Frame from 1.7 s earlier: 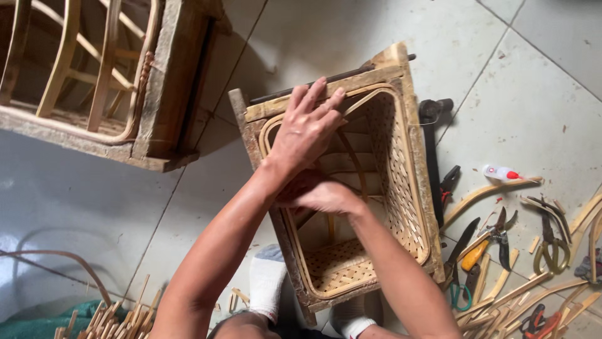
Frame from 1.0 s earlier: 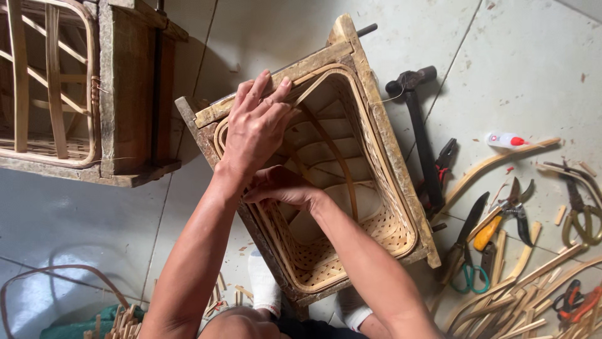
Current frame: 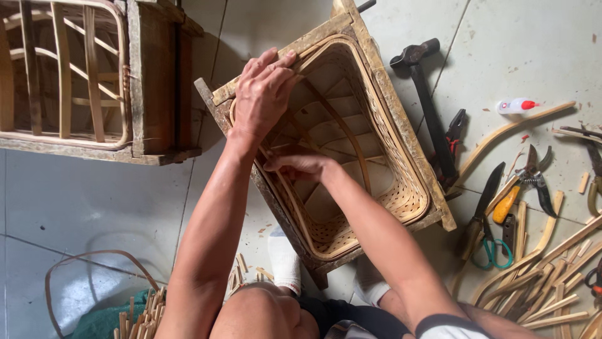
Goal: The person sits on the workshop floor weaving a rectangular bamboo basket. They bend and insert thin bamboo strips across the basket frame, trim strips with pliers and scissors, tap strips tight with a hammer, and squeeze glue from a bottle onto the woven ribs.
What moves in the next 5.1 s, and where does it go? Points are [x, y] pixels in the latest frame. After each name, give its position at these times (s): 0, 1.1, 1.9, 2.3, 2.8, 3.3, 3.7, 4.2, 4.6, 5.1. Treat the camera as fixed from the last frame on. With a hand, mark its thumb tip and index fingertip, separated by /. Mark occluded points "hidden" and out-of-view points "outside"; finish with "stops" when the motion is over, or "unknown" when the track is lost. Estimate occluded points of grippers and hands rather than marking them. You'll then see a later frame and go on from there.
woven bamboo basket in wooden frame: [327, 151] [333, 155] [325, 161] [305, 149] [301, 153] [310, 151] [313, 151] stops
long bent bamboo strip: [497, 133] [497, 133] [497, 133] [497, 133] [504, 142] outside [404, 141] [391, 141] [387, 137] [385, 135]
left hand: [299, 72]/[293, 69] [310, 67]/[302, 43] [294, 84]/[301, 67] [276, 78]/[281, 69] [266, 81]/[266, 66] [277, 81]/[281, 66] [282, 75]/[289, 64] [285, 77]/[291, 62] [290, 74]/[291, 60] [285, 79]/[306, 49]
right hand: [264, 165]/[258, 157] [387, 103]/[361, 99] [311, 79]/[320, 92] outside/[597, 136] [553, 102]/[542, 118] outside [368, 59]/[358, 32] [340, 78]/[334, 54] [338, 84]/[331, 60] [328, 90]/[321, 71]

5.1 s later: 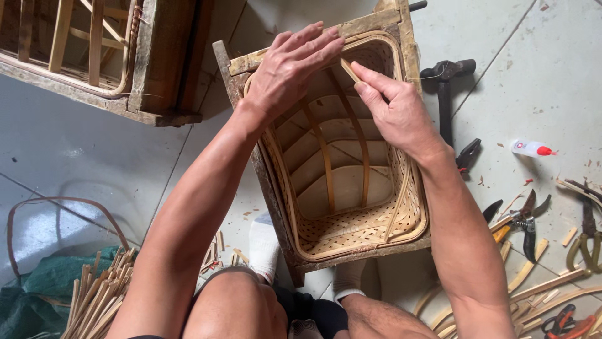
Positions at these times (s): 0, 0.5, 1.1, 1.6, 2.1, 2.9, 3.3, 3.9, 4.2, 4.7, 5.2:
woven bamboo basket in wooden frame: [329, 146] [332, 146] [327, 148] [320, 151] [319, 150] [321, 149] [319, 150] [312, 158] [313, 161] [321, 162] [324, 160]
long bent bamboo strip: [403, 146] [403, 153] [391, 149] [386, 138] [387, 135] [393, 136] [364, 135] stops
ball-peen hammer: [445, 108] [445, 108] [445, 108] [445, 108] [445, 108] [445, 108] [445, 108] [445, 108] [458, 106] [386, 79] [407, 88]
left hand: [312, 64]/[342, 37] [319, 63]/[345, 44] [308, 64]/[314, 15] [292, 81]/[265, 51] [376, 126]/[375, 99] [390, 124]/[385, 131] [356, 119]/[364, 110] [279, 85]/[253, 71] [279, 81]/[254, 65] [284, 76]/[263, 70] [277, 87]/[257, 78]
right hand: [357, 85]/[354, 64] [355, 91]/[351, 68] [358, 110]/[374, 72] [405, 197]/[430, 164] [408, 183]/[432, 155] [407, 176]/[418, 157] [401, 193]/[434, 163] [442, 135]/[463, 121] [442, 100]/[458, 97] [382, 76]/[379, 74] [397, 84]/[391, 92]

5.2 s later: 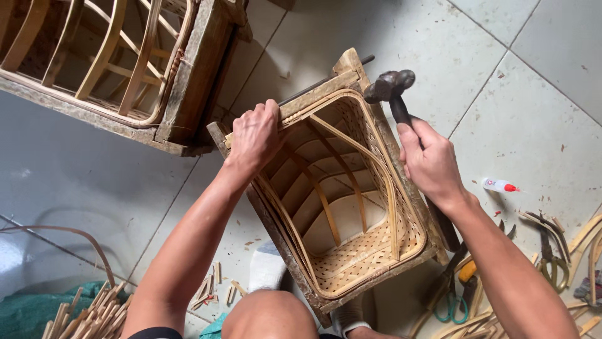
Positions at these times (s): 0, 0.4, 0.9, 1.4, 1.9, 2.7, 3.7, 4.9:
woven bamboo basket in wooden frame: [329, 191] [333, 205] [338, 208] [338, 211] [318, 198] [338, 204] [322, 190] [315, 191]
ball-peen hammer: [407, 134] [386, 214] [282, 241] [416, 243] [414, 314] [394, 286] hidden hidden
wooden-handled knife: [450, 269] [450, 269] [450, 269] [450, 269] [450, 269] [447, 271] [320, 124] [268, 103]
left hand: [289, 124]/[271, 116] [272, 163]/[250, 157] [256, 186]/[239, 178] [266, 191]/[249, 156] [253, 176]/[245, 152] [259, 185]/[248, 170] [272, 190]/[257, 180] [270, 187]/[257, 181]
right hand: [401, 131]/[394, 136] [385, 191]/[368, 200] [302, 206]/[276, 211] [404, 245]/[400, 239] [408, 316]/[419, 310] [430, 261]/[442, 263] [329, 142]/[300, 136] [286, 151]/[287, 147]

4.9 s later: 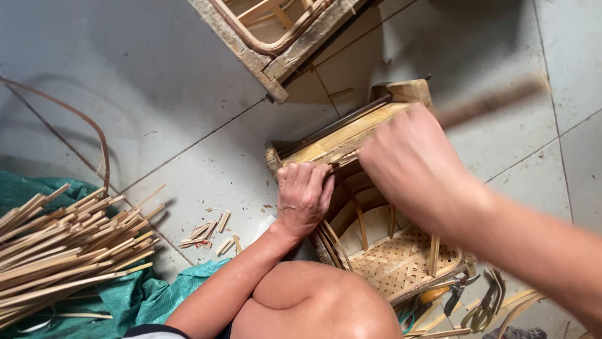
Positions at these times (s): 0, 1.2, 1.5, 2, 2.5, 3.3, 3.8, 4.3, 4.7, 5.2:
woven bamboo basket in wooden frame: [381, 202] [383, 210] [380, 208] [381, 209] [384, 212] [381, 222] [360, 209] [398, 193] [425, 208] [403, 230]
wooden-handled knife: [437, 122] [460, 158] [451, 155] [437, 152] [433, 160] [513, 330] outside [490, 271] outside outside
left hand: [330, 175]/[327, 167] [332, 177]/[326, 165] [328, 175]/[322, 167] [327, 173]/[324, 167] [330, 172]/[326, 170] [326, 181]/[314, 145] [284, 194]/[265, 171] [319, 225]/[304, 189] [320, 201]/[378, 191] [304, 259]/[344, 251]
right hand: [391, 161]/[393, 157] [429, 165]/[401, 146] [413, 165]/[390, 148] [383, 170]/[396, 162] [387, 176]/[400, 172] [487, 284]/[487, 280] [399, 276]/[412, 278] [459, 233]/[472, 227] [436, 295]/[444, 272] outside/[363, 325]

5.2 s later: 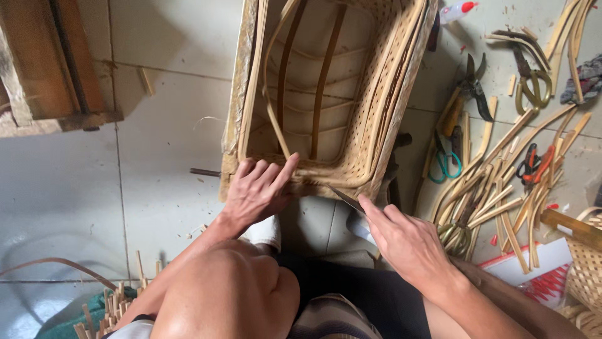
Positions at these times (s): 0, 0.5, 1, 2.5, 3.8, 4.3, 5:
woven bamboo basket in wooden frame: [329, 80] [339, 33] [335, 41] [333, 49] [291, 38] [294, 27] [283, 29]
wooden-handled knife: [395, 234] [443, 205] [445, 181] [469, 193] [477, 159] [443, 72] [443, 72]
left hand: [281, 190]/[291, 153] [320, 161]/[321, 114] [314, 165]/[319, 121] [343, 157]/[349, 134] [263, 159]/[268, 131] [265, 143]/[233, 120] [199, 106]/[162, 82]
right hand: [371, 226]/[364, 195] [395, 182]/[391, 158] [401, 177]/[386, 152] [433, 184]/[415, 154] [456, 147]/[469, 132] outside [391, 72]/[398, 66]

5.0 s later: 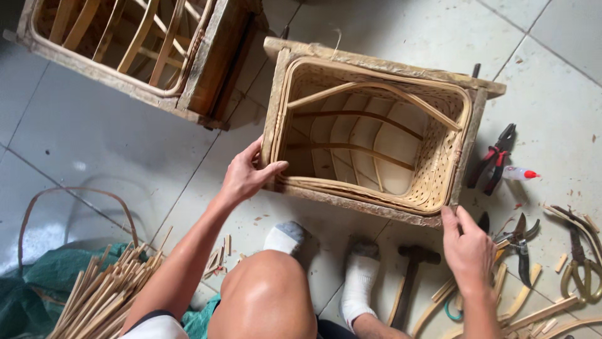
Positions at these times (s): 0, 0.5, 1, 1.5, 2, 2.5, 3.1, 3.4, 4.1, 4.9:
woven bamboo basket in wooden frame: [372, 135] [361, 148] [349, 148] [331, 143] [329, 148] [329, 148] [352, 153] [366, 149] [372, 145] [374, 147]
wooden-handled knife: [480, 231] [480, 231] [480, 231] [498, 297] [460, 272] [445, 256] hidden hidden hidden hidden
red and black pliers: [496, 156] [496, 156] [496, 156] [496, 156] [496, 156] [496, 156] [497, 159] [521, 168] [332, 176] [330, 180]
left hand: [283, 162]/[268, 132] [274, 149]/[255, 119] [266, 141]/[235, 108] [245, 158]/[232, 137] [237, 163]/[228, 149] [209, 191]/[201, 198] [252, 182]/[254, 193] [268, 177]/[264, 191] [289, 180]/[279, 199] [294, 184]/[283, 202]
right hand: [446, 209]/[456, 207] [417, 252]/[432, 242] [422, 304]/[435, 296] [446, 300]/[461, 295] [437, 285]/[446, 281] [523, 259]/[531, 253] [465, 165]/[486, 167] [515, 166]/[505, 172] [348, 193]/[341, 171] [348, 198]/[345, 180]

